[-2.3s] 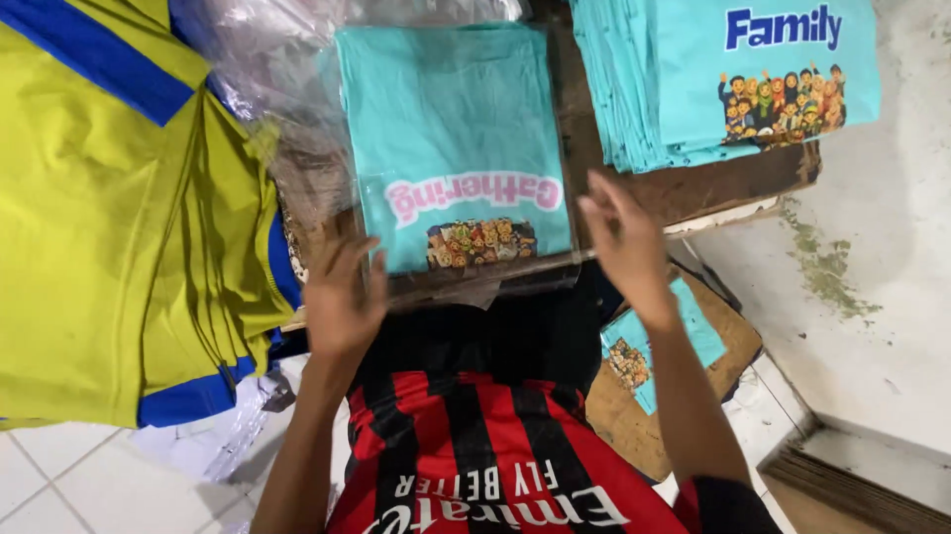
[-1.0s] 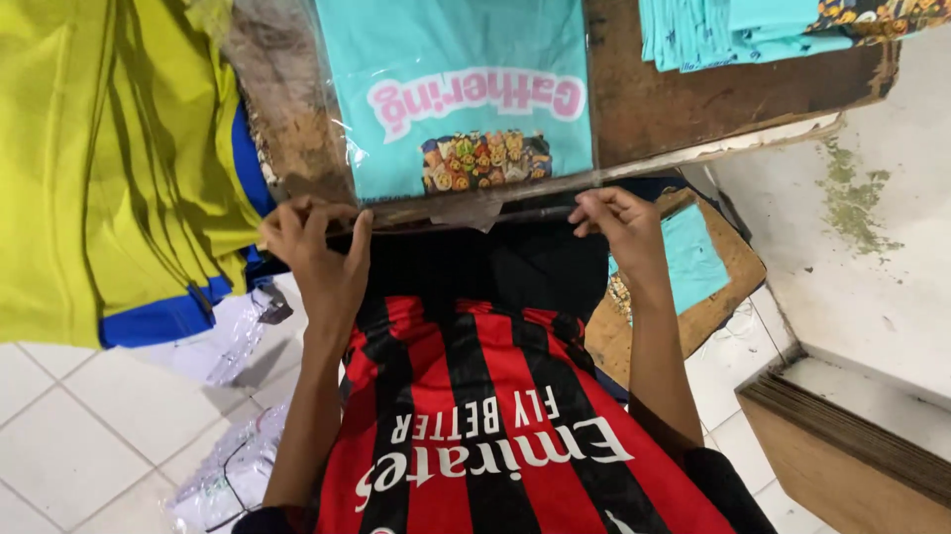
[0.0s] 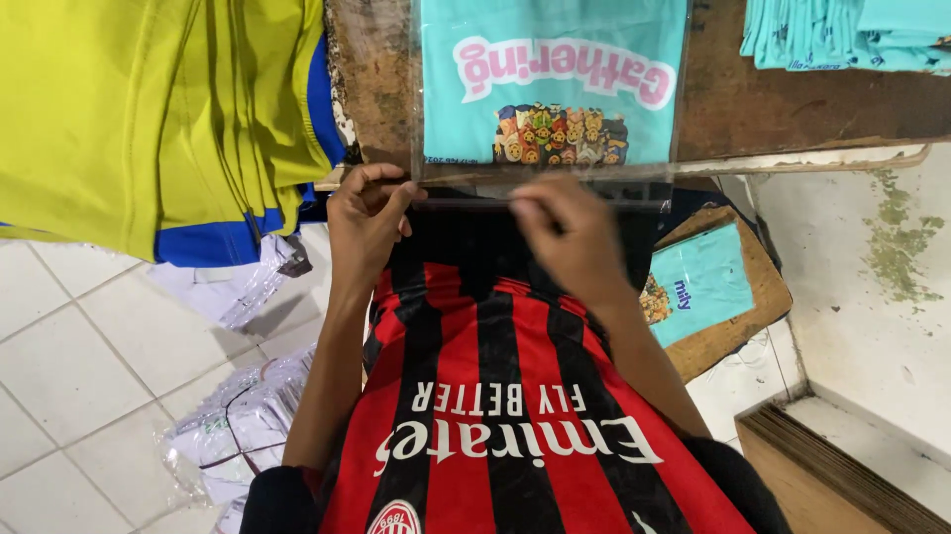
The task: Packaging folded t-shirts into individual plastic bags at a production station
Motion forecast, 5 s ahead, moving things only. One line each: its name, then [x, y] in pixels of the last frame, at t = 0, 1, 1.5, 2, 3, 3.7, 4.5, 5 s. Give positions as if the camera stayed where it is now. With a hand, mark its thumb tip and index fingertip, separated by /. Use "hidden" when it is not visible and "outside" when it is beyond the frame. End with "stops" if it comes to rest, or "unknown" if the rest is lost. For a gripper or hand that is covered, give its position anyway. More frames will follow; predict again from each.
left hand: [412, 185]/[402, 171] [409, 185]/[399, 174] [407, 189]/[399, 180] [408, 186]/[399, 179] [415, 185]/[407, 186] [413, 184]/[406, 175] [412, 178]/[419, 168] [421, 165]/[433, 158]
right hand: [521, 199]/[516, 194] [427, 213]/[427, 211] [422, 196]/[425, 201] [430, 210]/[426, 210] [685, 322]/[693, 318] [689, 265]/[681, 252] [679, 185]/[677, 175] [679, 169]/[676, 155]

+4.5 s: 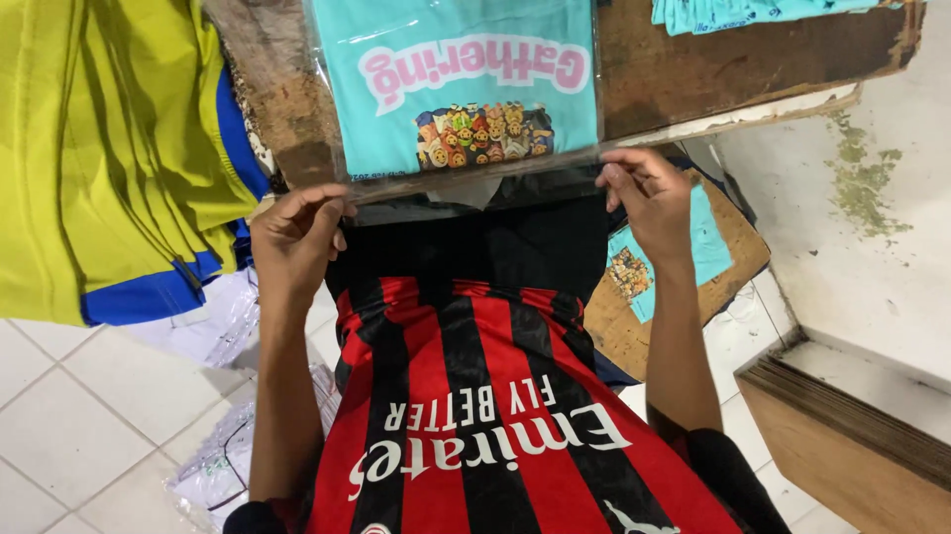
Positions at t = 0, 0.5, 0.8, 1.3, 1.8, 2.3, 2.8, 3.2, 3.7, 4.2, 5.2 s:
teal t-shirt in clear plastic bag: [461, 67] [460, 62] [459, 56] [452, 52] [452, 54] [452, 56] [451, 55] [449, 54] [446, 49] [445, 50] [448, 56]
left hand: [337, 199]/[342, 189] [339, 187]/[348, 178] [346, 190]/[352, 186] [318, 173]/[331, 175] [315, 177]/[328, 181] [317, 158]/[327, 173] [322, 152]/[318, 131] [385, 163]/[328, 108] [384, 144]/[364, 87] [385, 141]/[364, 81] [376, 179]/[332, 123]
right hand: [610, 164]/[607, 154] [604, 149]/[598, 136] [608, 152]/[601, 147] [599, 201]/[594, 144] [595, 170]/[584, 167] [593, 143]/[584, 148] [585, 145]/[580, 147] [630, 128]/[631, 136] [420, 119]/[398, 124] [597, 108]/[575, 121] [577, 123]/[546, 136]

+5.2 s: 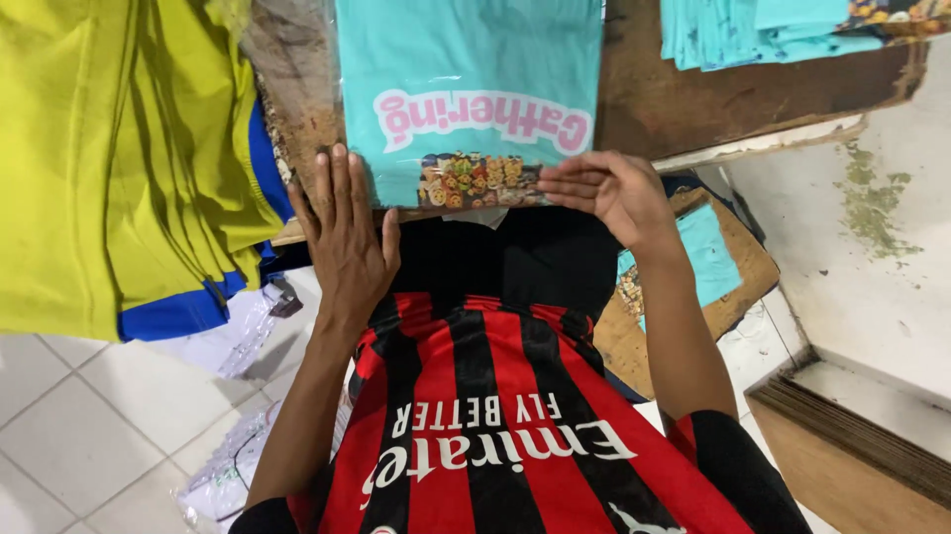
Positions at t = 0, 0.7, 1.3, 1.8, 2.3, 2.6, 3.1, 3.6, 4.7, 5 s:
teal t-shirt in clear plastic bag: [467, 92] [512, 83] [461, 72] [453, 41] [450, 63] [449, 44] [446, 45] [448, 63] [792, 287] [844, 363]
left hand: [396, 206]/[357, 154] [505, 162]/[510, 159] [336, 60]/outside [458, 47]/outside [444, 42]/outside [445, 31]/outside [445, 27]/outside [329, 79]/[296, 53] [527, 276]/[530, 215] [639, 298]/[649, 258]
right hand: [589, 153]/[559, 164] [565, 248]/[554, 233] [536, 112]/[578, 43] [465, 85]/[513, 14] [449, 44]/outside [445, 46]/outside [445, 42]/outside [560, 96]/[589, 92] [864, 295]/[873, 304] [856, 317]/[865, 325]

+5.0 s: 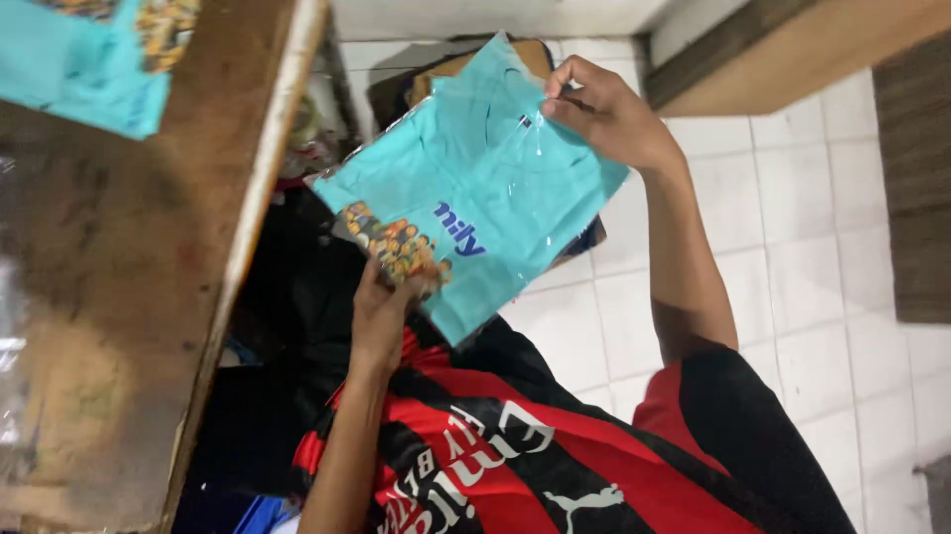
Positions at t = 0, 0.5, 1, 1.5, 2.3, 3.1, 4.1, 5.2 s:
teal t-shirt in clear plastic bag: [468, 200] [543, 185] [532, 186] [469, 148] stops
left hand: [429, 278]/[407, 242] [426, 270]/[428, 253] [418, 285]/[424, 269] [402, 296]/[410, 281] [276, 338]/[251, 330] [297, 384]/[278, 372] [286, 394]/[277, 394] [277, 369]/[265, 362]
right hand: [543, 103]/[553, 101] [547, 190]/[549, 181] [552, 150]/[554, 149] [447, 274]/[444, 261] [320, 267]/[325, 255] [262, 306]/[250, 283] [271, 302]/[260, 282] [219, 373]/[195, 367]

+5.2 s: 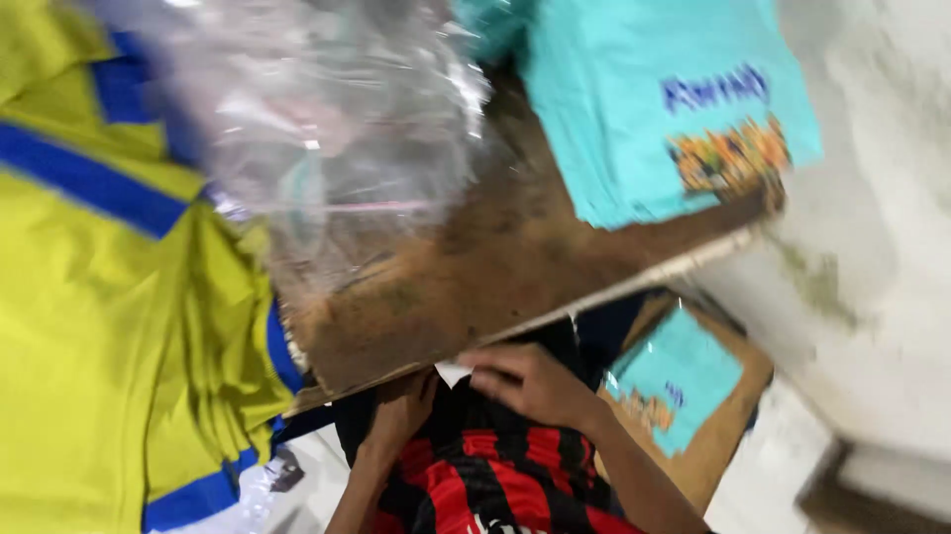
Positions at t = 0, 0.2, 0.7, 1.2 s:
empty clear plastic bag: [334, 126] [334, 126] [301, 121] [286, 97]
left hand: [434, 381]/[432, 369] [394, 386]/[382, 366] [393, 399]/[371, 378] [406, 409]/[403, 399]
right hand: [476, 377]/[460, 357] [444, 243]/[441, 227] [402, 138]/[389, 110] [389, 97]/[390, 92]

